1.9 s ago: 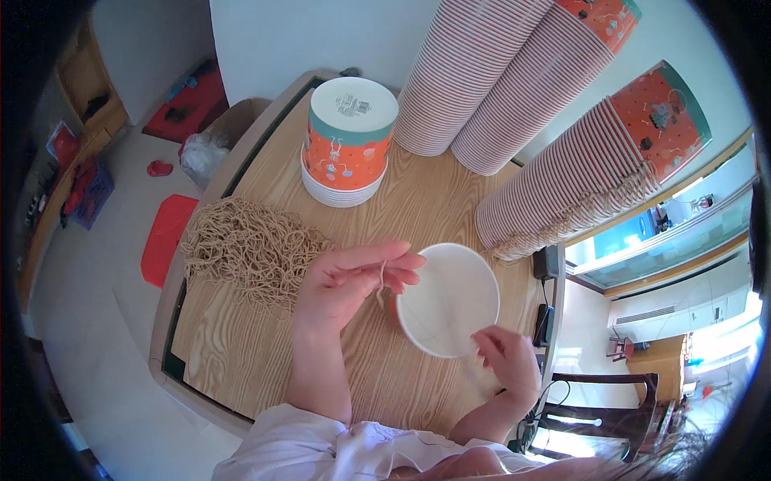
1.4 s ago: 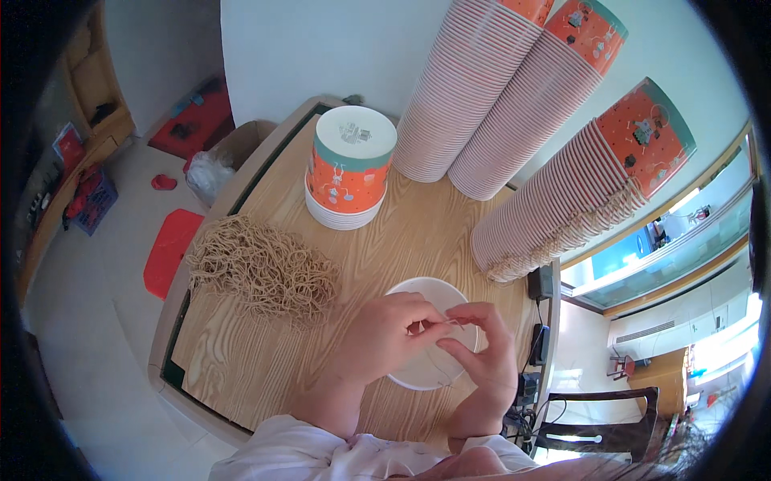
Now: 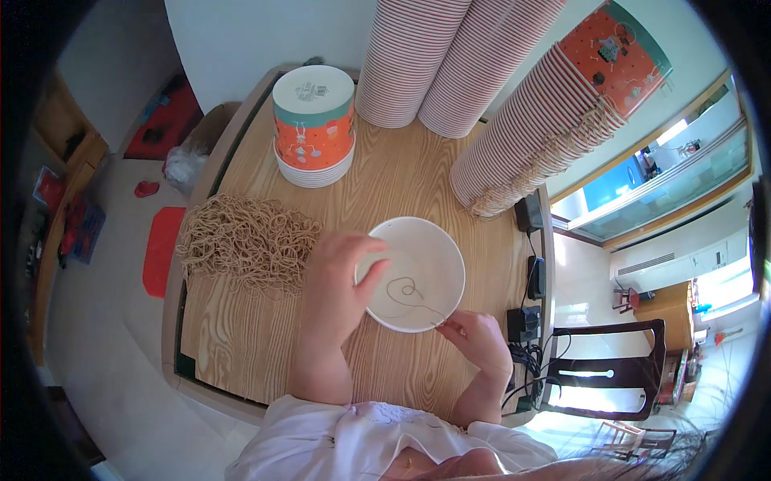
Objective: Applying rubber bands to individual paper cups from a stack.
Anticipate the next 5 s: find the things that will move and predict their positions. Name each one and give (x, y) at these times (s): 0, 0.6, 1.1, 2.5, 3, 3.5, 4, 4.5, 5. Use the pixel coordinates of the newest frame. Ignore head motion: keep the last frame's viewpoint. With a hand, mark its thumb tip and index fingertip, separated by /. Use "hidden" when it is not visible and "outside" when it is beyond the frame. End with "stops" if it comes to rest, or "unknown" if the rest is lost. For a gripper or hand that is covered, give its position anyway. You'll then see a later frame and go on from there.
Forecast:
orange paper cup with white inside: (412, 274) (409, 270) (387, 316) (394, 321) (381, 312) (381, 306) (382, 310) (377, 313) (375, 310)
tan twine string: (410, 295) (410, 295) (385, 350) (383, 348) (398, 314) (418, 268) (417, 271) (423, 279) (422, 281)
left hand: (382, 260)/(378, 248) (410, 335)/(413, 326) (388, 330)/(392, 323) (388, 281)/(382, 276) (406, 283)/(403, 275) (402, 278)/(403, 266) (402, 279)/(402, 271) (411, 289)/(411, 280) (414, 290)/(411, 283)
right hand: (441, 329)/(445, 322) (436, 332)/(439, 320) (469, 287)/(469, 278) (424, 280)/(425, 257) (426, 281)/(424, 264) (433, 273)/(433, 256) (428, 280)/(431, 253) (428, 282)/(431, 274) (425, 276)/(429, 275)

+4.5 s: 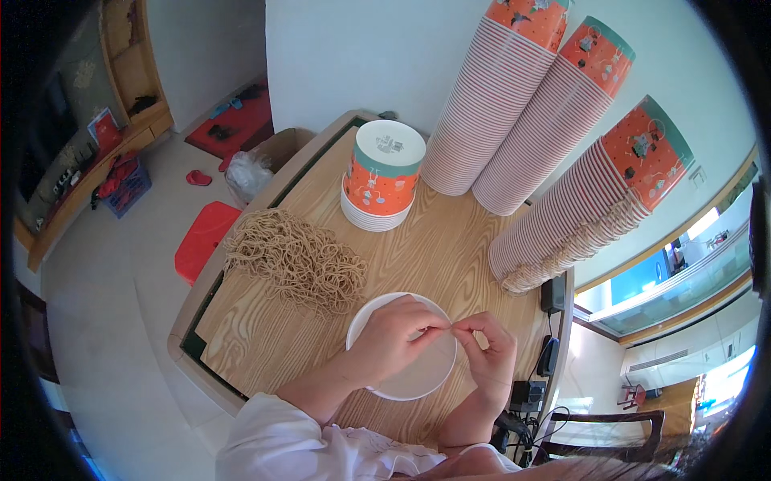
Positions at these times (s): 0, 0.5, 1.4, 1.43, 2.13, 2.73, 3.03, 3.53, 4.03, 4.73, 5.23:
orange paper cup with white inside: (402, 349) (401, 346) (400, 345) (401, 346) (402, 346) (426, 344) (423, 352) (429, 355) (409, 366) (408, 358) (418, 387)
tan twine string: (451, 328) (449, 330) hidden hidden hidden hidden hidden hidden (388, 389) (442, 316) (429, 359)
left hand: (439, 334)/(442, 326) (441, 336)/(441, 328) (431, 322)/(427, 317) (431, 321)/(428, 316) (433, 319)/(434, 312) (445, 339)/(447, 333) (443, 339)/(448, 330) (448, 349)/(449, 342) (435, 339)/(439, 329) (430, 334)/(428, 318) (439, 342)/(435, 335)
right hand: (454, 332)/(459, 326) (453, 327)/(456, 327) (454, 328)/(456, 314) (455, 328)/(456, 314) (455, 330)/(456, 317) (470, 335)/(473, 319) (459, 360)/(470, 329) (467, 344)/(470, 334) (454, 328)/(456, 325) (461, 317)/(463, 314) (451, 314)/(454, 312)

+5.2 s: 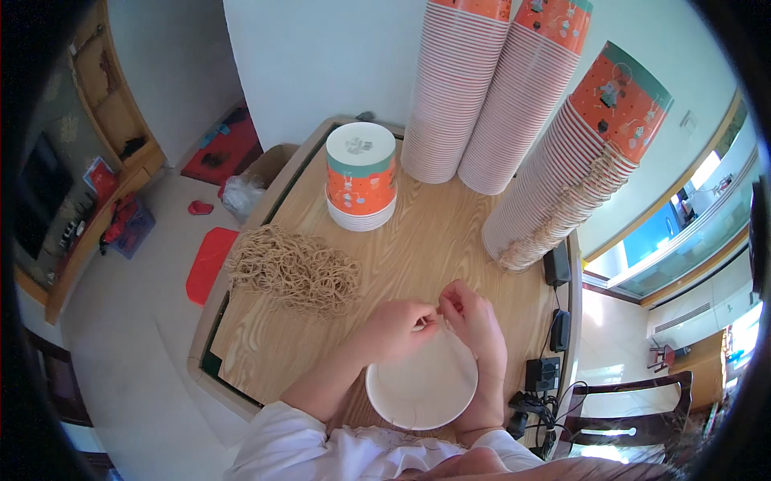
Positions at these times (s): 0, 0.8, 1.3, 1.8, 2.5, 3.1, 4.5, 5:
orange paper cup with white inside: (422, 378) (424, 395) (420, 385) (423, 384) (425, 383) (424, 382) (428, 384) (431, 377)
tan twine string: (428, 349) (424, 379) (420, 369) (417, 367) (411, 367) (405, 368) (428, 352) (423, 374)
left hand: (435, 330)/(431, 324) (431, 341)/(437, 343) (428, 343)/(442, 341) (428, 341)/(445, 339) (435, 342)/(446, 339) (433, 333)/(437, 328) (429, 332)/(430, 326) (437, 323)/(435, 319)
right hand: (445, 301)/(447, 299) (451, 323)/(451, 317) (442, 324)/(439, 317) (446, 321)/(442, 314) (444, 319)/(444, 316) (458, 337)/(456, 324) (447, 327)/(448, 322) (441, 334)/(448, 327)

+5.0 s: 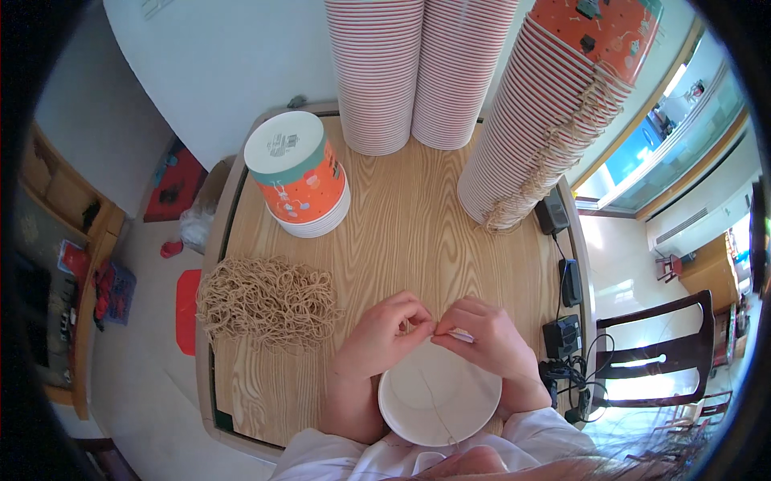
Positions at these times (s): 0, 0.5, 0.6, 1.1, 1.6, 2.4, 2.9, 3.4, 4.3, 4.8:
tan twine string: (430, 391) (430, 386) (430, 386) (429, 377) stops
left hand: (431, 328)/(428, 323) (423, 335)/(424, 331) (423, 339)/(424, 333) (411, 318)/(417, 318) (417, 317)/(419, 307) (424, 333)/(428, 322) (427, 328)/(427, 319) (423, 328)/(426, 314) (423, 327)/(427, 316) (437, 316)/(438, 314)
right hand: (439, 341)/(444, 332) (434, 339)/(446, 325) (435, 342)/(447, 326) (444, 347)/(438, 322) (449, 349)/(434, 335) (450, 344)/(437, 333) (451, 344)/(439, 333) (451, 344)/(439, 333) (454, 343)/(441, 333) (444, 354)/(432, 340)

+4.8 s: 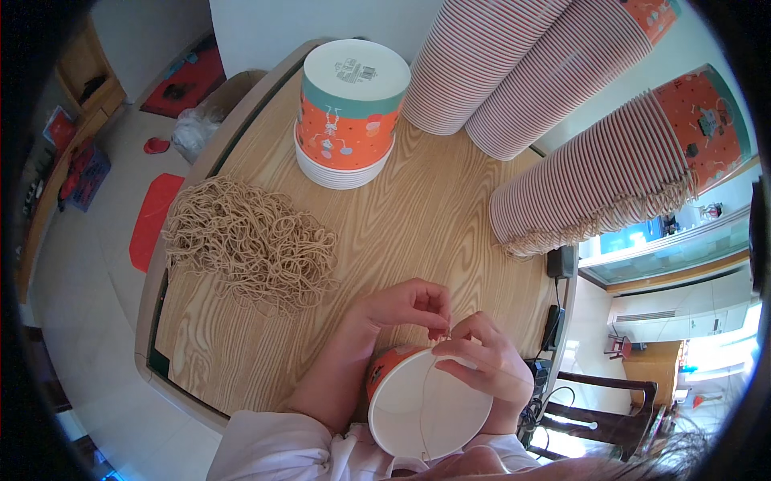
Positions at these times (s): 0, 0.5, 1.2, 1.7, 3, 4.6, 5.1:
tan twine string: (424, 385) (457, 377) (454, 377) (455, 376) (447, 376) (447, 376) (439, 394)
left hand: (443, 324)/(443, 321) (444, 325)/(444, 322) (457, 336)/(464, 335) (458, 339)/(464, 336) (454, 338)/(460, 338) (454, 336)/(457, 334) (452, 340)/(448, 340)
right hand: (444, 367)/(441, 350) (467, 336)/(475, 327) (461, 324)/(467, 315) (474, 334)/(471, 317) (479, 323)/(482, 314) (475, 326)/(477, 311) (471, 369)/(467, 349)

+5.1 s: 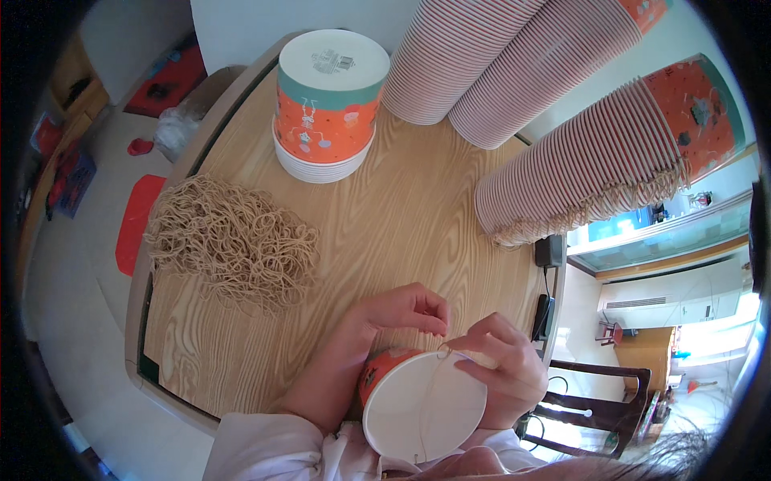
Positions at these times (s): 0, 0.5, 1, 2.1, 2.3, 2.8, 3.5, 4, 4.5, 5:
tan twine string: (430, 390) (431, 388) (429, 387) (426, 393) (426, 397) (437, 393) (453, 377) (452, 375) (461, 370) (458, 370)
left hand: (442, 334)/(438, 335) (441, 345)/(442, 345) (440, 345)/(442, 343) (440, 340)/(438, 339) (441, 336)/(442, 336) (439, 342)/(444, 342) (444, 335)/(455, 336) (440, 334)/(442, 332) (428, 339)/(432, 337) (434, 339)/(434, 338)
right hand: (462, 364)/(457, 344) (465, 356)/(463, 344) (454, 361)/(455, 338) (462, 368)/(455, 349) (455, 377)/(448, 361) (444, 364)/(446, 353) (456, 327)/(459, 319) (457, 327)/(458, 318) (463, 328)/(468, 321) (460, 328)/(463, 321)

